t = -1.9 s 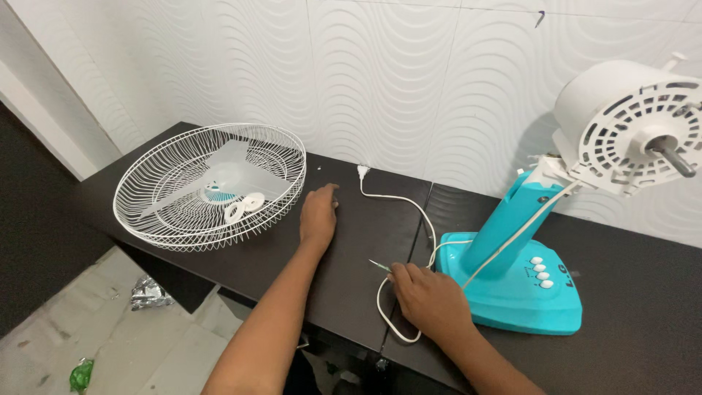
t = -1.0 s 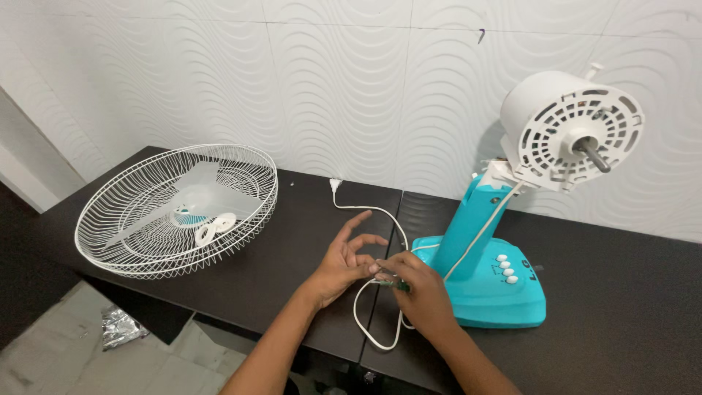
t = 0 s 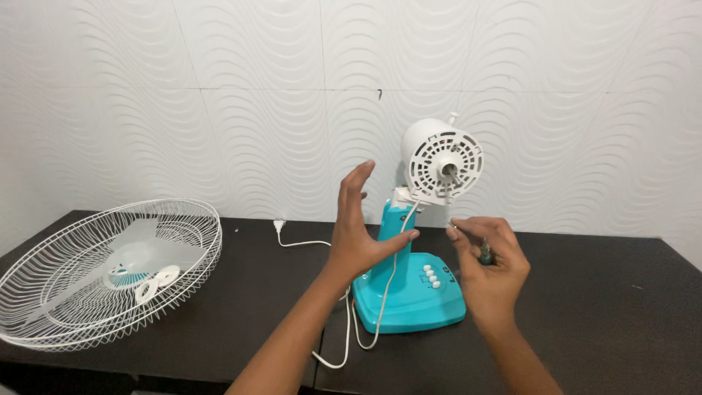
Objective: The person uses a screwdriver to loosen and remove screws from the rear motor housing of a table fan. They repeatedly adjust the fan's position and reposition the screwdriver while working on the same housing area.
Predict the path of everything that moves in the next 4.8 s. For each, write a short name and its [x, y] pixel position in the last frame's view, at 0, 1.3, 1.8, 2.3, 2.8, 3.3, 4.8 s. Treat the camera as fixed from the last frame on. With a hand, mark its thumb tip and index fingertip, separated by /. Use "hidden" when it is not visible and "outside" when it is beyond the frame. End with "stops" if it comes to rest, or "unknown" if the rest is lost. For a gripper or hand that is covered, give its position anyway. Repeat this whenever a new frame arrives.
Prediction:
teal and white table fan body: [401, 219] [411, 223] [404, 228] [411, 229] [409, 232] [413, 236] [411, 225]
green-handled screwdriver: [485, 253] [506, 199] [507, 200] [509, 199] [499, 209] [498, 212] [504, 214]
small metal screw: [450, 225] [468, 186] [470, 185] [472, 183] [464, 190] stops
left hand: [414, 236]/[370, 164] [450, 204]/[435, 130] [452, 215]/[442, 122] [457, 212]/[440, 122] [458, 218]/[437, 127] [465, 211]/[443, 132] [399, 150]/[397, 151]
right hand: [450, 232]/[453, 220] [468, 190]/[472, 187] [471, 187]/[476, 184] [472, 186]/[477, 183] [468, 195]/[475, 190] [467, 198]/[474, 191] [464, 204]/[467, 202]

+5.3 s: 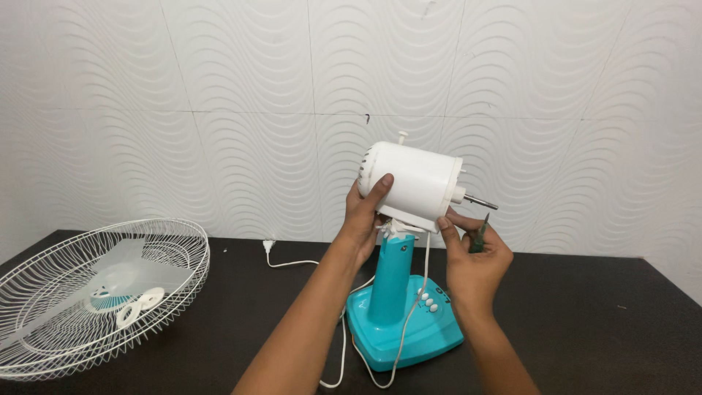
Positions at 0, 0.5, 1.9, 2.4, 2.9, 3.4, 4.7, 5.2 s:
teal and white table fan body: [397, 246] [386, 247] [386, 253] [384, 245] [383, 246] [387, 255] [403, 248] [399, 251]
green-handled screwdriver: [479, 235] [417, 265] [476, 238] [486, 216] [482, 216] [462, 247] [492, 230] [476, 240]
small metal screw: hidden hidden [442, 215] [451, 200] [451, 200] [427, 223] [453, 207] [434, 225]
left hand: [388, 177]/[385, 171] [379, 190]/[369, 145] [428, 238]/[414, 155] [386, 236]/[415, 150] [400, 239]/[429, 152] [423, 247]/[396, 154] [438, 234]/[388, 184] [431, 239]/[390, 195]
right hand: [439, 222]/[444, 219] [396, 248]/[400, 240] [442, 219]/[448, 215] [453, 205]/[456, 200] [452, 204]/[455, 200] [428, 231]/[431, 224] [455, 212]/[464, 207] [438, 232]/[443, 225]

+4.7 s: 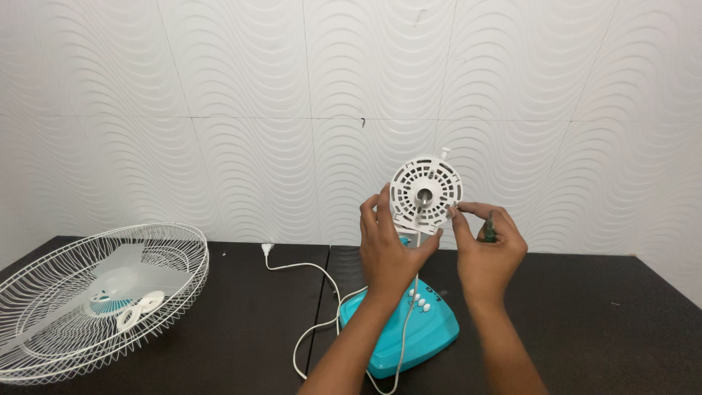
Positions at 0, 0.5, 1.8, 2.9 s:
green-handled screwdriver: [489, 228] [473, 238] [460, 228] [461, 230]
small metal screw: [451, 206] [433, 224] hidden hidden
left hand: [437, 232]/[387, 184] [429, 238]/[389, 195] [399, 235]/[399, 231] [410, 147]/[417, 151]
right hand: [453, 211]/[461, 205] [437, 230]/[441, 224] [452, 226]/[455, 214] [452, 223]/[456, 213]

